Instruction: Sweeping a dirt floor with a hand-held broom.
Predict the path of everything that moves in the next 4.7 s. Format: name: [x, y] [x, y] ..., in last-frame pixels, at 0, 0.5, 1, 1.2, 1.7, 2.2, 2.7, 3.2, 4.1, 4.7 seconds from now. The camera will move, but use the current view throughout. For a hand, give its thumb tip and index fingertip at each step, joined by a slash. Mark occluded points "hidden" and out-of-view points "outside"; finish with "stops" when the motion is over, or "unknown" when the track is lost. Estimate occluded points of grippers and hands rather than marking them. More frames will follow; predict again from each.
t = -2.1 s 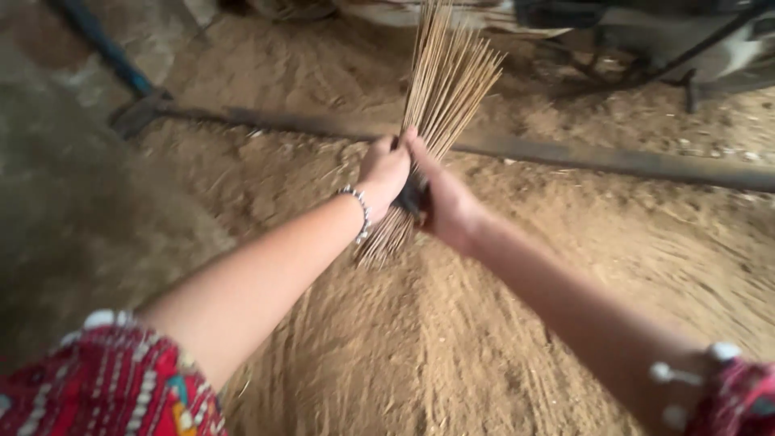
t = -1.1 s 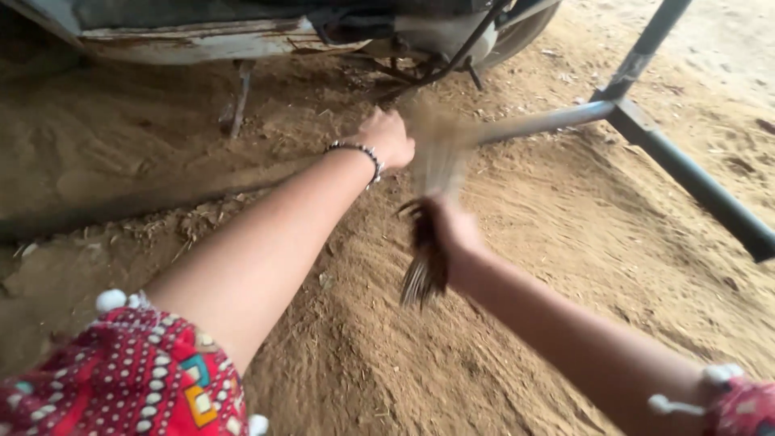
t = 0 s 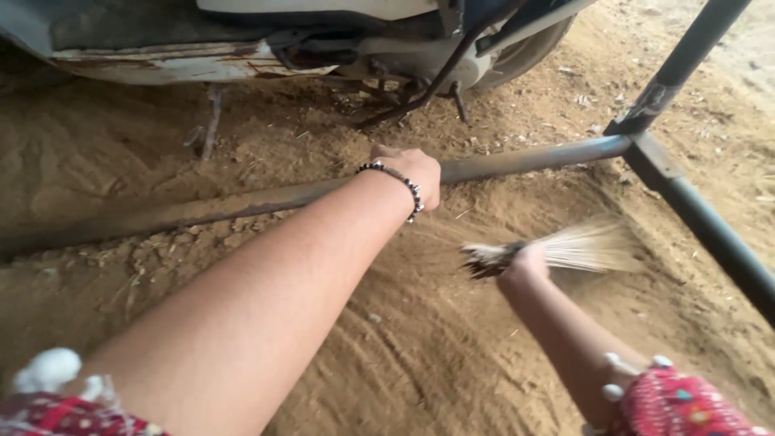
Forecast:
straw hand broom: [551, 252] [577, 262] [578, 244] [630, 275] [578, 209] [511, 229] [336, 260] [465, 259] [221, 310] [268, 253]
left hand: [424, 195]/[417, 179] [460, 189]/[466, 175] [508, 220]/[511, 205] [491, 223]/[493, 217] [503, 225]/[499, 222] [467, 229]/[464, 215] [371, 208]/[355, 200] [391, 210]/[370, 195] [260, 266]/[237, 278] [266, 282]/[253, 285]
right hand: [537, 233]/[522, 242] [563, 247]/[544, 259] [569, 238]/[553, 246] [589, 242]/[571, 248] [576, 216]/[565, 221] [504, 229]/[494, 235] [317, 264]/[304, 280] [441, 250]/[436, 257] [192, 308]/[197, 326] [248, 310]/[258, 312]

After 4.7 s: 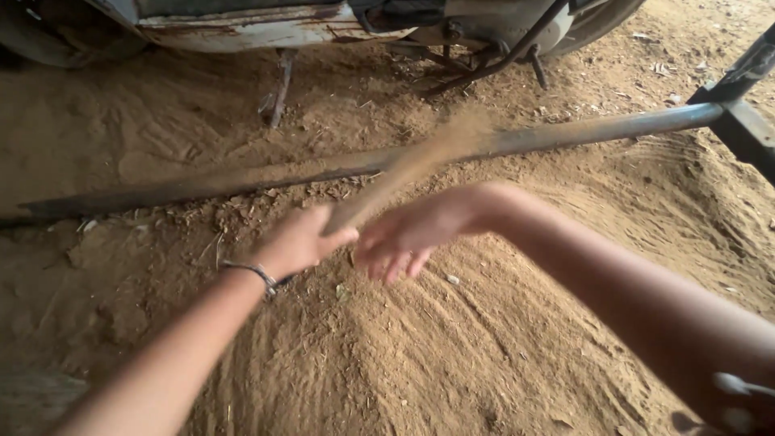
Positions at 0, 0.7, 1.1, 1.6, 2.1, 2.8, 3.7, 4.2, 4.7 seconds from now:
straw hand broom: [357, 208] [231, 265] [397, 299] [247, 261] [325, 207] [615, 230] [665, 217] [616, 197] [625, 139]
left hand: [356, 237]/[340, 238] [231, 259]/[227, 308] [403, 287]/[375, 317] [237, 253]/[231, 303] [341, 209]/[353, 215] [482, 237]/[467, 231] [539, 214]/[529, 193] [531, 188]/[516, 174] [499, 190]/[482, 173]
right hand: [360, 265]/[358, 267] [381, 197]/[360, 192] [377, 205]/[363, 202] [399, 207]/[384, 203] [349, 251]/[355, 209] [582, 215]/[600, 234] [633, 222]/[658, 236] [596, 199]/[622, 197] [607, 132]/[611, 133]

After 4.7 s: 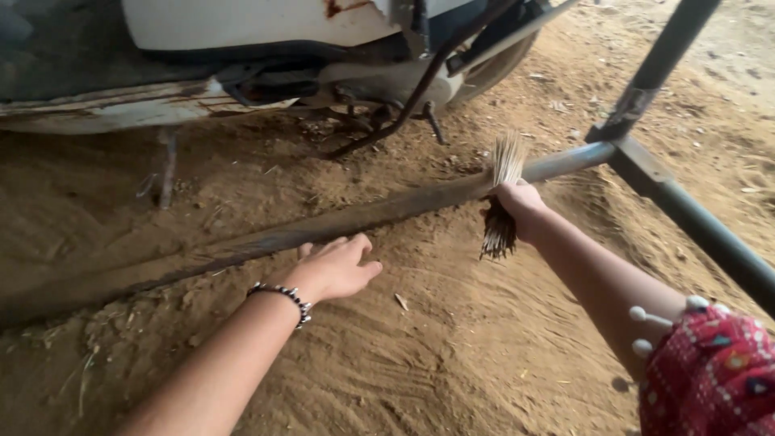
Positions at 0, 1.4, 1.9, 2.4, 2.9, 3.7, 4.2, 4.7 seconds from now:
straw hand broom: [504, 194] [449, 284] [474, 297] [433, 290] [186, 403] [279, 390] outside outside
left hand: [378, 265]/[366, 245] [352, 259]/[330, 229] [341, 266]/[316, 250] [325, 267]/[301, 263] [253, 253]/[224, 243] [182, 238]/[158, 268] [109, 252]/[92, 279] outside
right hand: [486, 189]/[492, 189] [433, 303]/[462, 278] [453, 305]/[475, 291] [414, 296]/[416, 297] [147, 435]/[177, 396] [330, 384]/[360, 369] [316, 418]/[359, 397] outside/[257, 419]

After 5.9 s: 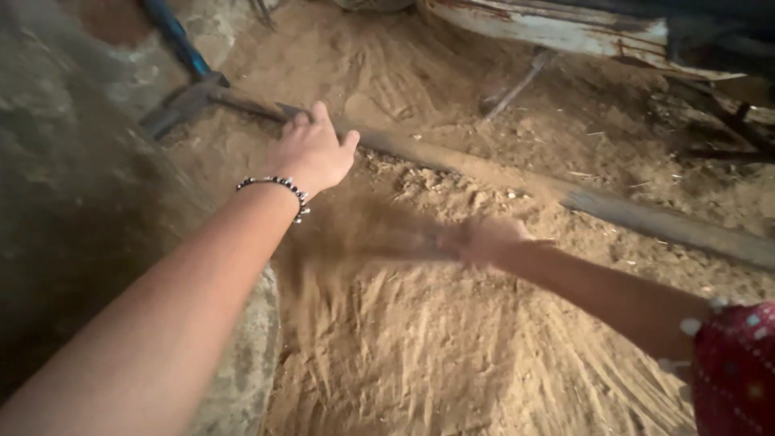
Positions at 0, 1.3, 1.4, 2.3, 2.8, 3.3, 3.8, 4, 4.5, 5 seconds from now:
straw hand broom: [406, 242] [428, 256] [432, 257] [440, 278] [452, 279] [454, 287] [438, 302] [415, 231] [490, 222] [598, 225]
left hand: [354, 136]/[319, 115] [415, 268]/[395, 260] [426, 268]/[399, 265] [445, 271]/[403, 278] [454, 271]/[410, 278] [451, 272]/[420, 288] [439, 265]/[402, 284] [398, 219]/[368, 252] [489, 212]/[478, 242] [582, 197]/[565, 225]
right hand: [437, 244]/[458, 244] [596, 219]/[597, 200] [590, 222]/[591, 203] [617, 260]/[614, 225] [626, 288]/[611, 257] [668, 250]/[652, 226] [633, 209]/[609, 186] [637, 210]/[610, 190] [558, 211]/[541, 239] [603, 218]/[571, 236]

